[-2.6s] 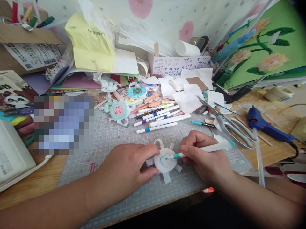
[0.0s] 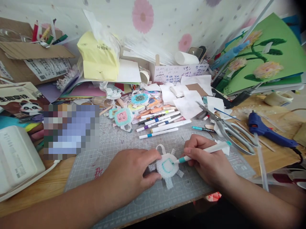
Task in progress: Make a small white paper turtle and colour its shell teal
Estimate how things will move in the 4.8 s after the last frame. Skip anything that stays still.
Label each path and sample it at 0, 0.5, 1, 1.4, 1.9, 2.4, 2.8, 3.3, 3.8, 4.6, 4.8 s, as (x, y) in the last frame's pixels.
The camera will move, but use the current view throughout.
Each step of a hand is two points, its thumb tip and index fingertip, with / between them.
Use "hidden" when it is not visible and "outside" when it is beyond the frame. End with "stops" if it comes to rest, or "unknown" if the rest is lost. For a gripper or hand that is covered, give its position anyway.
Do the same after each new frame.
white marker with teal bands: (201, 153) (202, 153) (204, 156) (202, 160) (201, 160) (201, 162) (202, 162) (200, 165) (198, 164) stops
right hand: (182, 147)/(191, 156) (183, 149)/(192, 157) (183, 150)/(193, 158) (182, 154)/(192, 162) (183, 155)/(193, 164) (181, 156)/(191, 164) (181, 158)/(191, 166) (179, 159)/(189, 166) (177, 158)/(187, 166) stops

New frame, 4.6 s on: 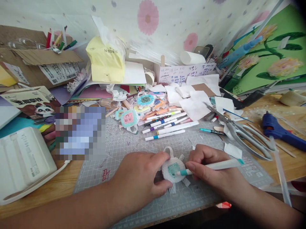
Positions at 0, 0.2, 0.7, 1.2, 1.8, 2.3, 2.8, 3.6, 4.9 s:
right hand: (185, 161)/(196, 170) (186, 160)/(197, 168) (187, 159)/(198, 168) (191, 155)/(202, 166) (188, 163)/(199, 172) (188, 165)/(198, 172) (188, 165)/(200, 173) (189, 161)/(201, 170) (191, 160)/(202, 169)

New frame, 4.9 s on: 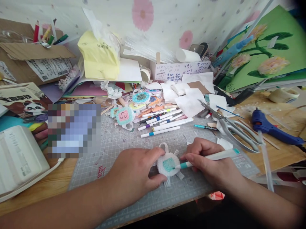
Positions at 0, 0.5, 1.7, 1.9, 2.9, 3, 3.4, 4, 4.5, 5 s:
white marker with teal bands: (207, 160) (204, 164) (204, 153) (203, 153) (205, 159) (205, 156) (205, 156) (202, 155) (203, 156) (198, 161)
right hand: (184, 155)/(195, 163) (183, 160)/(195, 167) (185, 145)/(194, 155) (184, 145)/(194, 155) (184, 150)/(195, 161) (185, 150)/(195, 161) (185, 149)/(195, 159) (181, 148)/(191, 158) (182, 148)/(192, 159) (178, 153)/(187, 163)

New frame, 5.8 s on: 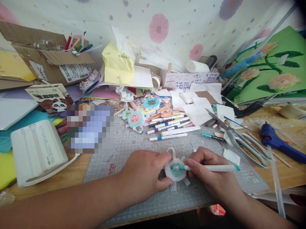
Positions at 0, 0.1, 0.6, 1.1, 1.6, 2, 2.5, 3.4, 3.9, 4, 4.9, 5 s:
white marker with teal bands: (207, 168) (206, 166) (206, 168) (207, 168) (209, 168) (207, 167) (210, 166) (211, 164) (209, 165) (210, 165) (210, 162) (211, 160)
right hand: (185, 159)/(194, 170) (186, 158)/(194, 169) (185, 161)/(195, 172) (187, 161)/(198, 171) (187, 161)/(199, 171) (187, 160)/(198, 171) (189, 158)/(200, 169) (190, 155)/(200, 166) (189, 156)/(200, 166) (189, 157)/(200, 167) (191, 153)/(201, 163) (193, 152)/(203, 162)

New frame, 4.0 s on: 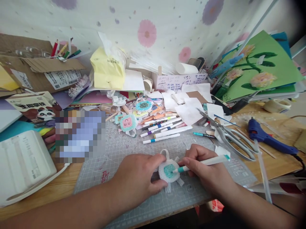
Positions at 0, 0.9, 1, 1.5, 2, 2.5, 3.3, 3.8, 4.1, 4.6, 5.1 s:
white marker with teal bands: (201, 164) (201, 161) (202, 159) (204, 163) (203, 165) (202, 164) (201, 166) (230, 153) (215, 155) (205, 163) (203, 161)
left hand: (165, 184)/(165, 164) (165, 184)/(165, 164) (165, 183)/(165, 164) (165, 185)/(165, 164) (165, 185)/(165, 163) (165, 185)/(165, 163) (164, 186)/(165, 164) (158, 159)/(156, 160) (163, 169)/(157, 167) (164, 181)/(165, 164) (164, 182)/(164, 165)
right hand: (181, 157)/(192, 167) (183, 153)/(193, 163) (184, 152)/(195, 162) (185, 155)/(195, 165) (184, 156)/(194, 166) (182, 157)/(192, 167) (179, 160)/(191, 170) (211, 143)/(218, 154) (202, 145)/(207, 158) (185, 153)/(194, 164) (186, 152)/(194, 163)

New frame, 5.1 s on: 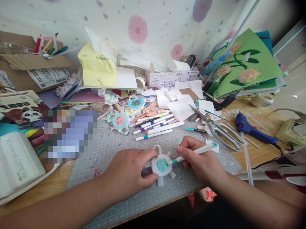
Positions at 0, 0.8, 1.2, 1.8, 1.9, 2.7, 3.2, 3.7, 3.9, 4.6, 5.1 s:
white marker with teal bands: (192, 153) (191, 155) (190, 156) (190, 155) (191, 155) (191, 154) (191, 160) (189, 162) (191, 160) (192, 158) (197, 156)
right hand: (176, 146)/(184, 156) (174, 147)/(182, 158) (173, 150)/(182, 161) (173, 148)/(182, 159) (174, 146)/(183, 158) (172, 149)/(181, 158) (172, 155)/(183, 161) (172, 158)/(183, 163) (173, 155)/(183, 162) (174, 154)/(185, 160) (178, 153)/(188, 160)

